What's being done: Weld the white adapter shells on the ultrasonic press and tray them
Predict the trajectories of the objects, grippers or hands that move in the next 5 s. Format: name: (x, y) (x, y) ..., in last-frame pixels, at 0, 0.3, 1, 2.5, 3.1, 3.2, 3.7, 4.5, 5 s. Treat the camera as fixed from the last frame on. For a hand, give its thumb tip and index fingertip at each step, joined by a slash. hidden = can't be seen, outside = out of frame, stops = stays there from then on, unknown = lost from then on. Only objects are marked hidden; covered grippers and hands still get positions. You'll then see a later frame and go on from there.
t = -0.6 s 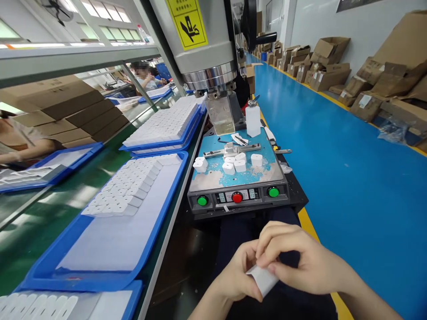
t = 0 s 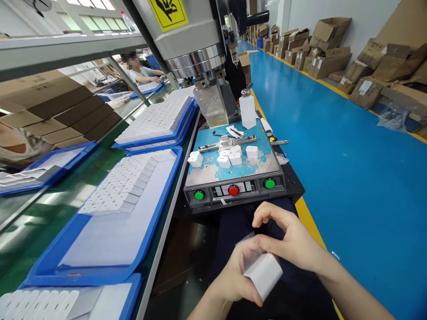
white adapter shell: (264, 275) (263, 277) (249, 263) (255, 266) (253, 251) (253, 251) (251, 249) (249, 239) (251, 237)
left hand: (259, 310)/(274, 260) (250, 303)/(277, 263) (248, 278)/(262, 252) (262, 280)/(265, 260) (253, 256)/(263, 245) (254, 257)/(263, 246) (249, 250)/(263, 238) (255, 240)/(248, 229) (259, 239)/(251, 231)
right hand: (256, 238)/(252, 230) (267, 247)/(252, 269) (262, 256)/(257, 262) (268, 266)/(269, 265) (265, 242)/(266, 248) (264, 241)/(265, 247) (259, 236)/(267, 231) (251, 227)/(269, 239) (253, 227)/(270, 237)

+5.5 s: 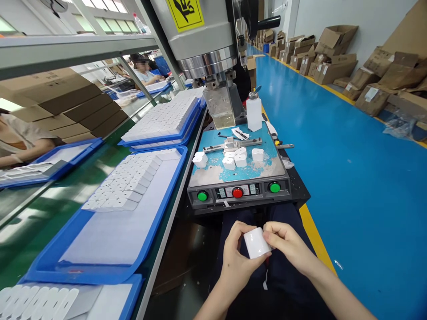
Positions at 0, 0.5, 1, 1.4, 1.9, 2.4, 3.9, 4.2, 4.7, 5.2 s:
white adapter shell: (257, 243) (255, 246) (255, 250) (254, 237) (239, 141) (231, 138) (228, 144) (228, 144) (228, 144) (227, 141)
left hand: (270, 250)/(257, 235) (267, 252)/(255, 236) (266, 254)/(254, 239) (267, 246)/(254, 226) (206, 174)/(202, 169) (198, 180)/(201, 175) (198, 181)/(203, 177) (199, 178)/(203, 176) (215, 151)/(217, 148) (229, 142)/(224, 142)
right hand: (262, 231)/(276, 244) (267, 228)/(261, 251) (266, 238)/(251, 243) (257, 234)/(259, 226) (244, 146)/(247, 144) (236, 139)/(236, 140) (255, 175)/(251, 172) (259, 156)/(258, 152) stops

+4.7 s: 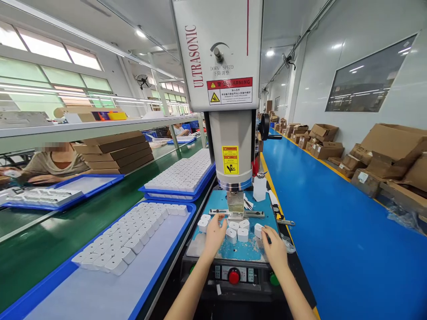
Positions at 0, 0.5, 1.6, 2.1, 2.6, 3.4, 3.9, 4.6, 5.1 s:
white adapter shell: (236, 214) (235, 209) (201, 236) (200, 233) stops
white adapter shell: (259, 230) (260, 229) (253, 215) (240, 207) (235, 211) (236, 215) (236, 215) (234, 206) (197, 244)
white adapter shell: (244, 225) (244, 225) (244, 225) (244, 225) (244, 225) (244, 225) (251, 221) (253, 220) (240, 208)
left hand: (224, 220)/(226, 216) (237, 211)/(232, 209) (206, 237)/(201, 237) (202, 237)/(193, 230) (204, 250)/(207, 250) (204, 253)/(208, 252) (215, 237)/(219, 236) (237, 205)/(230, 203) (202, 244)/(198, 245)
right hand: (264, 234)/(261, 231) (264, 233)/(262, 233) (257, 217)/(256, 218) (243, 209)/(241, 208) (238, 209)/(238, 212) (255, 233)/(251, 224) (253, 223)/(252, 222) (256, 219)/(255, 218) (244, 207)/(242, 207)

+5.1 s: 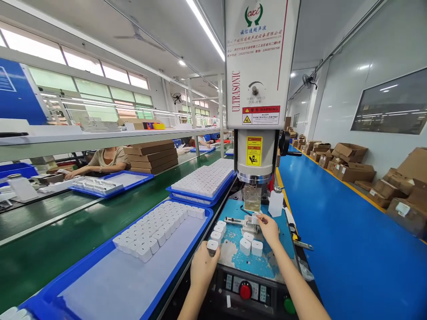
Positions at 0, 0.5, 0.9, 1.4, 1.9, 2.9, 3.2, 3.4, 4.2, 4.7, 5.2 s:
white adapter shell: (256, 219) (248, 220) (247, 223) (248, 224) (248, 224) (250, 220) (247, 214) (237, 217) (233, 226) stops
white adapter shell: (257, 248) (257, 248) (257, 248) (257, 248) (257, 248) (262, 240) (262, 239) (261, 241) (255, 219) (248, 221) (248, 224)
left hand: (218, 247)/(213, 248) (217, 245)/(209, 240) (216, 256)/(218, 255) (215, 259)/(220, 261) (215, 258)/(220, 259) (256, 222)/(248, 220) (250, 214)/(243, 212) (241, 219)/(235, 216) (220, 258)/(224, 256) (214, 258)/(220, 257) (215, 258)/(221, 257)
right hand: (259, 218)/(257, 218) (254, 220)/(252, 220) (252, 222)/(249, 223) (265, 237)/(263, 235) (261, 255)/(258, 248) (269, 241)/(268, 239) (268, 241)/(267, 240) (268, 241)/(267, 240) (257, 220)/(256, 219) (255, 224)/(252, 221) (268, 283)/(266, 271)

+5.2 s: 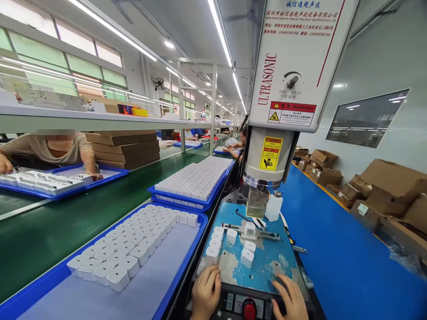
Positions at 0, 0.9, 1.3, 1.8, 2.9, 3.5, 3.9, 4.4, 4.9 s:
white adapter shell: (250, 229) (250, 229) (253, 228) (241, 223) (231, 243) stops
white adapter shell: (250, 247) (261, 243) (266, 238) (266, 240) (252, 229) (250, 229) stops
left hand: (216, 277)/(222, 275) (235, 259)/(238, 252) (258, 233)/(248, 228) (246, 226)/(235, 225) (222, 278)/(226, 274) stops
right hand: (274, 300)/(271, 286) (264, 244)/(261, 238) (271, 240)/(267, 235) (270, 240)/(267, 235) (256, 231)/(251, 224) (256, 231)/(251, 226) (255, 235)/(250, 229) (274, 255)/(268, 252) (247, 236)/(245, 228)

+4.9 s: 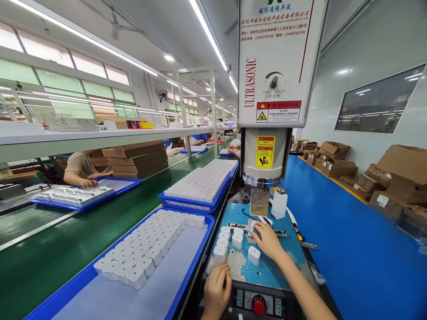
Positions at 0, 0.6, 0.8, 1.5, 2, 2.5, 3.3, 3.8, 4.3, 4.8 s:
white adapter shell: (254, 255) (254, 255) (254, 255) (254, 255) (254, 255) (254, 253) (289, 246) stops
left hand: (226, 274)/(231, 270) (226, 274)/(231, 269) (225, 274)/(231, 269) (226, 274)/(231, 269) (225, 275)/(230, 269) (226, 274)/(232, 270) (265, 240)/(263, 226) (259, 225)/(252, 220) (258, 223)/(253, 217) (259, 218)/(254, 215)
right hand: (252, 233)/(250, 225) (251, 234)/(253, 225) (250, 233)/(253, 224) (258, 226)/(257, 218) (290, 287)/(287, 273) (258, 262)/(255, 255) (296, 250)/(297, 249) stops

